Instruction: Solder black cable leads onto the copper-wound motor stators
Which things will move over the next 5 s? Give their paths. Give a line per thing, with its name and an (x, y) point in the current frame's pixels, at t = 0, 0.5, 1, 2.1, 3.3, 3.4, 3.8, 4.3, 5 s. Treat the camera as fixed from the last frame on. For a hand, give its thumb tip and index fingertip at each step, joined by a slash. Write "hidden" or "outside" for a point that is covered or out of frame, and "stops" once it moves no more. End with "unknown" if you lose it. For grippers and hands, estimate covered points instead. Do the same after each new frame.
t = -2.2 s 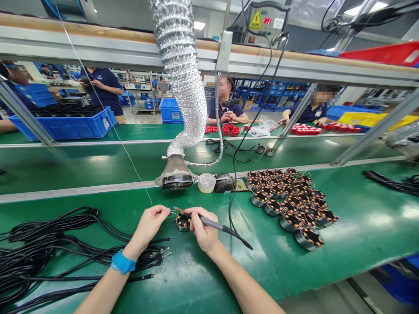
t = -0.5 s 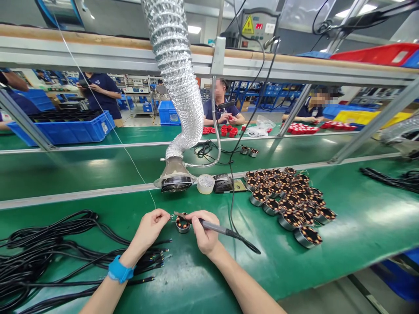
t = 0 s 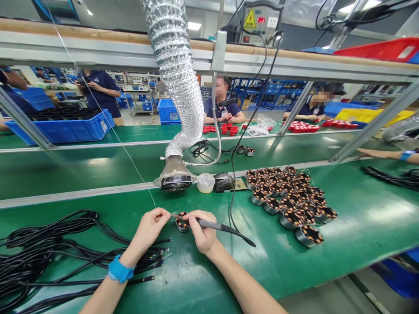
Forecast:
soldering iron: (209, 224) (212, 222) (195, 226) (182, 228) (208, 240) (209, 241) (205, 241) (210, 238) (209, 238)
left hand: (172, 213)/(170, 220) (173, 213)/(170, 219) (172, 213)/(171, 220) (172, 216)/(168, 223) (173, 222)/(168, 228) stops
right hand: (191, 216)/(183, 221) (195, 213)/(187, 218) (183, 215)/(176, 210) (179, 224)/(169, 211) (193, 227)/(186, 228) (193, 231)/(186, 234) (189, 232)/(183, 235) (194, 228)/(186, 232) (193, 228)/(185, 232)

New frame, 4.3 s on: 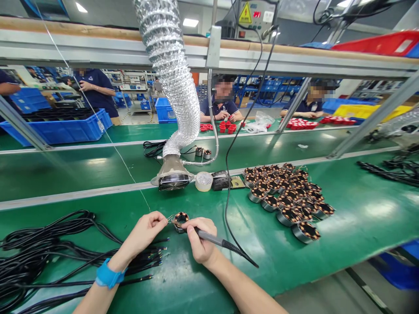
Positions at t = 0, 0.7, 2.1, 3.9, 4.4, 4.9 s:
soldering iron: (207, 236) (206, 237) (206, 236) (288, 252) (314, 249) (228, 241)
copper-wound motor stator: (305, 231) (305, 231) (305, 231) (305, 231) (305, 231) (223, 237)
right hand: (191, 227)/(183, 231) (190, 227)/(182, 231) (193, 226)/(186, 226) (277, 238)/(266, 224) (311, 244)/(303, 231) (225, 243)/(217, 233)

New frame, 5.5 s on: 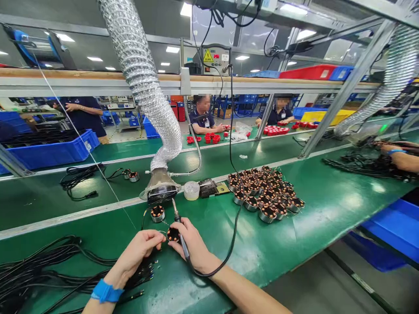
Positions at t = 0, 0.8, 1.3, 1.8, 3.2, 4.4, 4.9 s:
soldering iron: (182, 237) (183, 236) (185, 236) (184, 234) (172, 230) (168, 234) (186, 233)
copper-wound motor stator: (174, 235) (176, 237) (174, 233) (172, 232) (165, 230) stops
thin silver solder wire: (95, 161) (95, 161) (95, 161) (95, 161) (69, 159) (86, 160) (92, 165)
left hand: (166, 234)/(165, 243) (165, 224)/(163, 226) (167, 221)/(168, 230) (149, 250)/(151, 254) (154, 229)/(154, 234) (156, 231)/(155, 238) (155, 225)/(154, 232)
right hand: (171, 245)/(169, 229) (173, 249)/(172, 230) (175, 241)/(172, 228) (174, 237)/(172, 226) (159, 229)/(159, 221) (161, 229)/(155, 223) (172, 226)/(165, 231)

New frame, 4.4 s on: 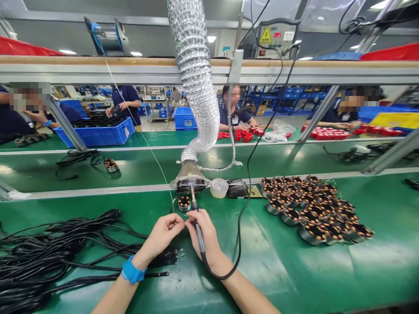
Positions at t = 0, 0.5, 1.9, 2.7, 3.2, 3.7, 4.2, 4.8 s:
soldering iron: (198, 229) (219, 234) (218, 232) (194, 228) (207, 231) (221, 238) (225, 235) (217, 235)
right hand: (192, 222)/(187, 214) (205, 222)/(197, 225) (205, 222)/(197, 226) (191, 223)/(183, 210) (198, 221)/(192, 216) (206, 226)/(198, 233) (210, 223)/(202, 228) (203, 222)/(195, 223)

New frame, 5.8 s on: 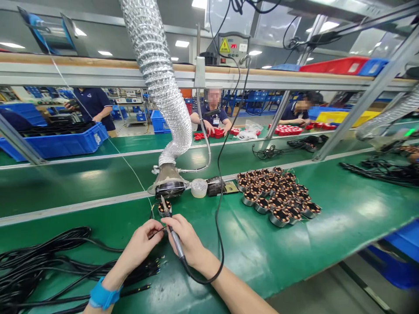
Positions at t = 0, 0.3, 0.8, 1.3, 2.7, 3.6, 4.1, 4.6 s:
soldering iron: (174, 235) (174, 236) (177, 231) (200, 233) (202, 233) (202, 233) (201, 233) (199, 235)
thin silver solder wire: (119, 152) (113, 150) (112, 151) (112, 151) (113, 152) (106, 153) stops
left hand: (165, 231)/(163, 235) (165, 227)/(162, 235) (164, 226)/(161, 234) (165, 227)/(162, 233) (164, 226)/(162, 233) (167, 229)/(162, 236) (165, 225)/(163, 231) (164, 223)/(165, 232)
right hand: (170, 231)/(161, 221) (170, 233)/(160, 223) (173, 227)/(166, 215) (184, 224)/(178, 228) (188, 224)/(181, 232) (188, 224)/(180, 231) (188, 224)/(179, 232) (188, 224)/(180, 227)

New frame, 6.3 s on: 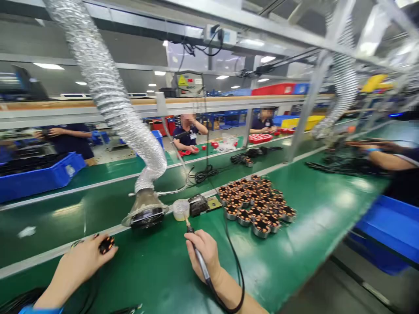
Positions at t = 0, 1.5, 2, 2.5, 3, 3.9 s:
soldering iron: (198, 255) (188, 235) (186, 235) (185, 235) (184, 234) (193, 248)
black power cable: hidden (10, 308) (3, 283) outside outside outside

